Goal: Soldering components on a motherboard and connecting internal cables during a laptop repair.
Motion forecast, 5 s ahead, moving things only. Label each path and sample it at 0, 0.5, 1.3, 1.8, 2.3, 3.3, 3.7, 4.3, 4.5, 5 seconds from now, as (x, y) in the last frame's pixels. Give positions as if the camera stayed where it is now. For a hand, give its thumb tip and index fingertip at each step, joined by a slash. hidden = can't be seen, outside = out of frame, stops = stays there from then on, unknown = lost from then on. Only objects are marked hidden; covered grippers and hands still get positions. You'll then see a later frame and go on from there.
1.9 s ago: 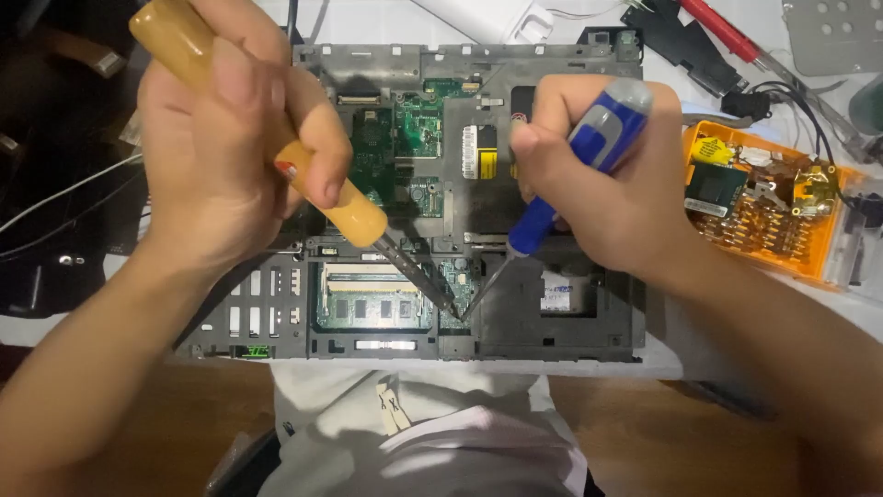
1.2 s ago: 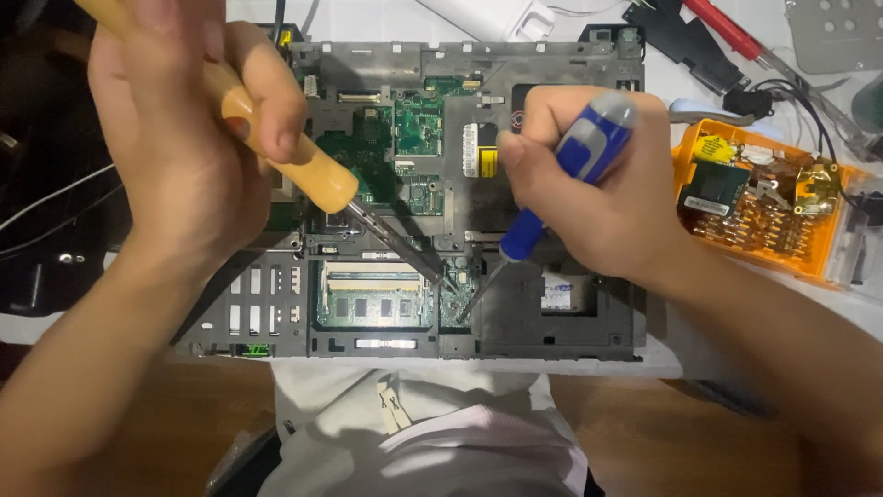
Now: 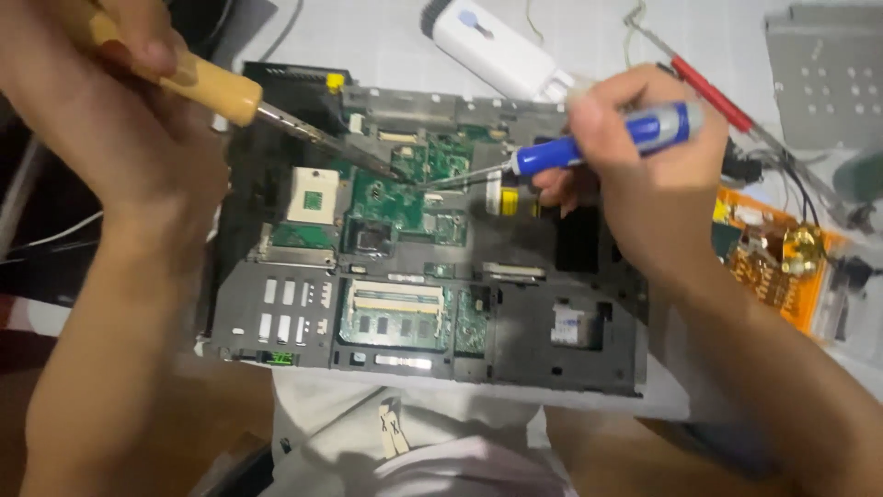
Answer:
soldering iron with wooden handle: (207, 86) (150, 62) (125, 78) (129, 86) (131, 83) (131, 83) (130, 81) (135, 82) stops
blue and gray screwdriver: (555, 155) (538, 149) (525, 171) (520, 173) (518, 173) (520, 170) (517, 169) (521, 167) (523, 167) (533, 157)
left hand: outside/(123, 43) outside outside outside/(52, 62) outside/(54, 70) outside/(24, 14) outside/(15, 6) outside outside outside/(23, 8)
right hand: (571, 101)/(569, 126) (550, 128)/(554, 140) (525, 166)/(530, 155) (519, 168)/(526, 161) (518, 168)/(522, 160) (524, 163)/(526, 157) (523, 152)/(523, 164) (527, 146)/(530, 159) (528, 144)/(533, 159) (545, 135)/(544, 148)

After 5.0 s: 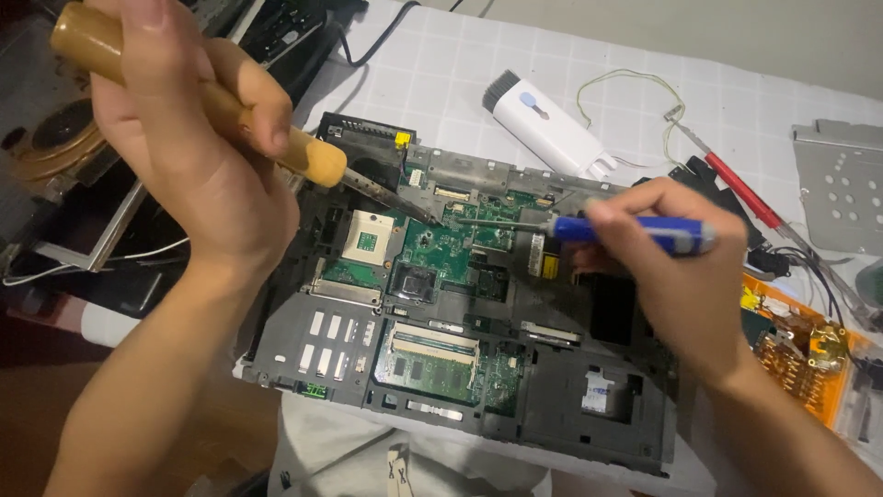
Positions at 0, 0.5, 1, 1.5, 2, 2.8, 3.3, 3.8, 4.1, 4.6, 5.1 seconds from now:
soldering iron with wooden handle: (273, 139) (282, 142) (281, 145) (277, 147) (279, 144) (278, 132) (329, 174) (404, 231) (409, 237) stops
blue and gray screwdriver: (579, 229) (616, 223) (581, 270) (554, 303) (564, 289) (611, 222) (616, 237) (591, 271) (587, 281) (579, 290) (579, 290)
left hand: (151, 7)/(196, 72) (173, 11)/(202, 76) (176, 11)/(206, 58) (170, 6)/(197, 72) (166, 6)/(198, 74) (138, 2)/(200, 65) (219, 70)/(258, 129) (392, 125)/(388, 186) (406, 130)/(393, 193) (408, 135)/(386, 201) (409, 140)/(385, 208)
right hand: (594, 211)/(590, 222) (645, 185)/(636, 217) (578, 279)/(576, 263) (554, 347)/(520, 318) (566, 322)/(528, 292) (612, 205)/(590, 220) (610, 200)/(602, 233) (576, 219)/(587, 262) (570, 230)/(581, 273) (559, 239)/(575, 285) (558, 238)/(580, 286)

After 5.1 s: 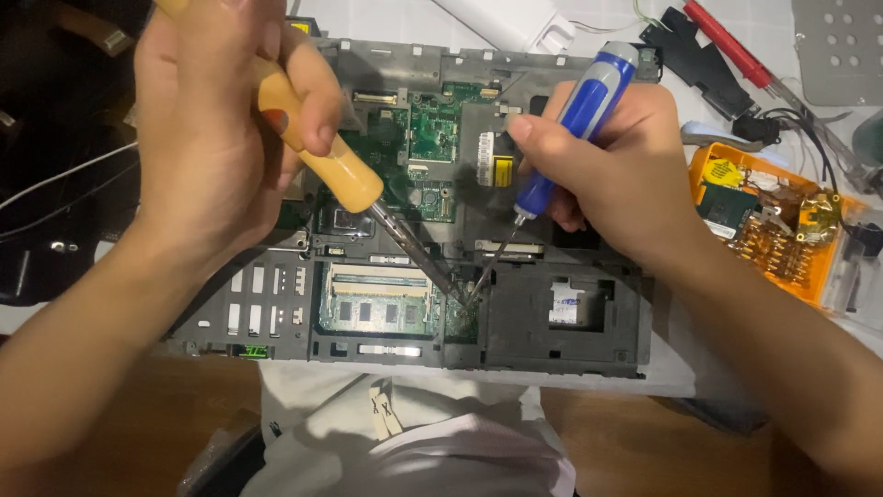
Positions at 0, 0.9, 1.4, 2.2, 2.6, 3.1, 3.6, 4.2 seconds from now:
left hand: outside/(266, 103) outside/(254, 94) outside/(259, 80) outside/(272, 79) outside/(248, 65) outside/(255, 76) outside/(252, 90) outside/(251, 80)

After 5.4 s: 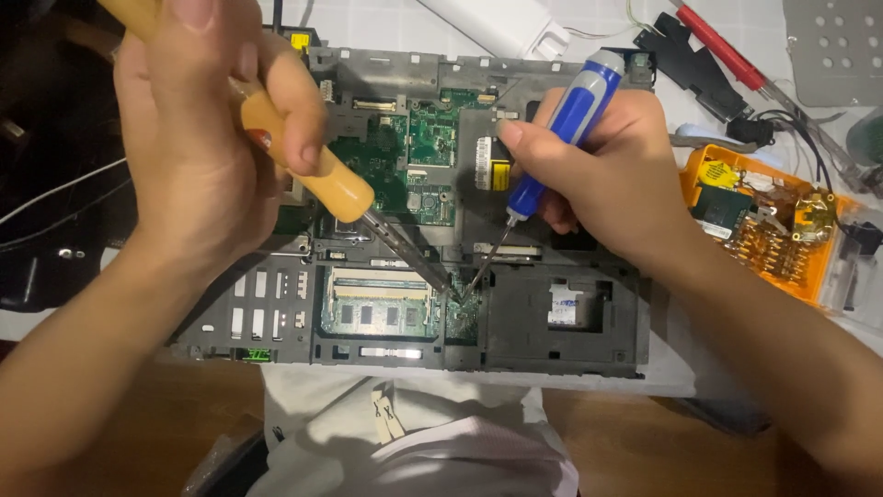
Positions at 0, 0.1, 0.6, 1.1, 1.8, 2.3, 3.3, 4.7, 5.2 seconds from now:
left hand: outside/(248, 104) outside/(257, 97) outside/(256, 97) outside/(230, 63) outside/(263, 83) outside/(244, 85) outside/(250, 86) outside/(244, 70) outside/(249, 80)
right hand: (505, 127)/(541, 185) (506, 127)/(538, 181) (508, 126)/(536, 179) (504, 152)/(520, 185) (511, 145)/(523, 179) (517, 141)/(530, 178) stops

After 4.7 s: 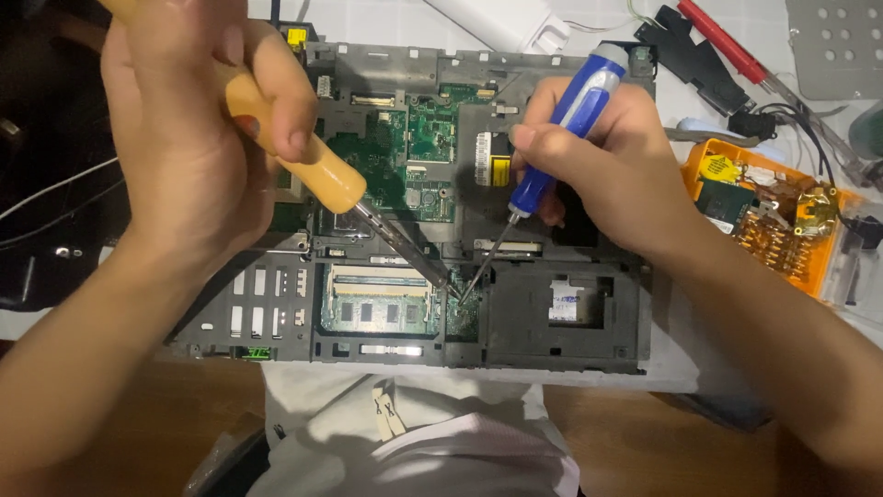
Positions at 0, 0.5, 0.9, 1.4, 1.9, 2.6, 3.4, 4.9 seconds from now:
left hand: outside/(238, 64) outside/(243, 74) outside/(251, 83) outside/(260, 96) outside/(244, 88) outside/(222, 55) outside/(225, 61) outside/(215, 79)
right hand: (513, 131)/(524, 168) (515, 132)/(525, 168) (515, 131)/(525, 167) (513, 131)/(525, 165) (511, 131)/(525, 169) (499, 125)/(534, 168) (493, 113)/(549, 166) (499, 143)/(541, 197)

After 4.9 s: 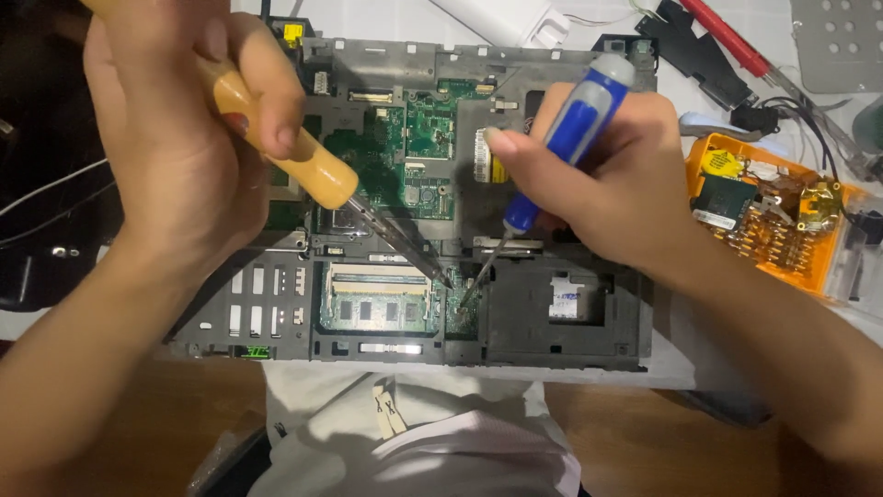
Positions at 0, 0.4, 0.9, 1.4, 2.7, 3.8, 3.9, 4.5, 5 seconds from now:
soldering iron with wooden handle: (284, 144) (284, 146) (296, 154) (304, 162) (300, 152) (302, 154) (299, 151) (295, 152) (281, 137)
blue and gray screwdriver: (534, 195) (542, 192) (546, 187) (550, 184) (550, 182) (546, 188) (543, 190) (545, 181) (553, 169)
left hand: outside/(210, 77) outside/(216, 58) outside/(242, 106) outside/(271, 83) outside/(259, 126) outside/(265, 122) outside/(245, 118) outside/(268, 106) outside/(256, 90)
right hand: (499, 140)/(541, 195) (505, 126)/(546, 186) (514, 124)/(550, 183) (519, 119)/(553, 181) (518, 114)/(550, 179) (513, 122)/(540, 180) (509, 125)/(543, 185) (511, 116)/(543, 171) (519, 104)/(561, 162)

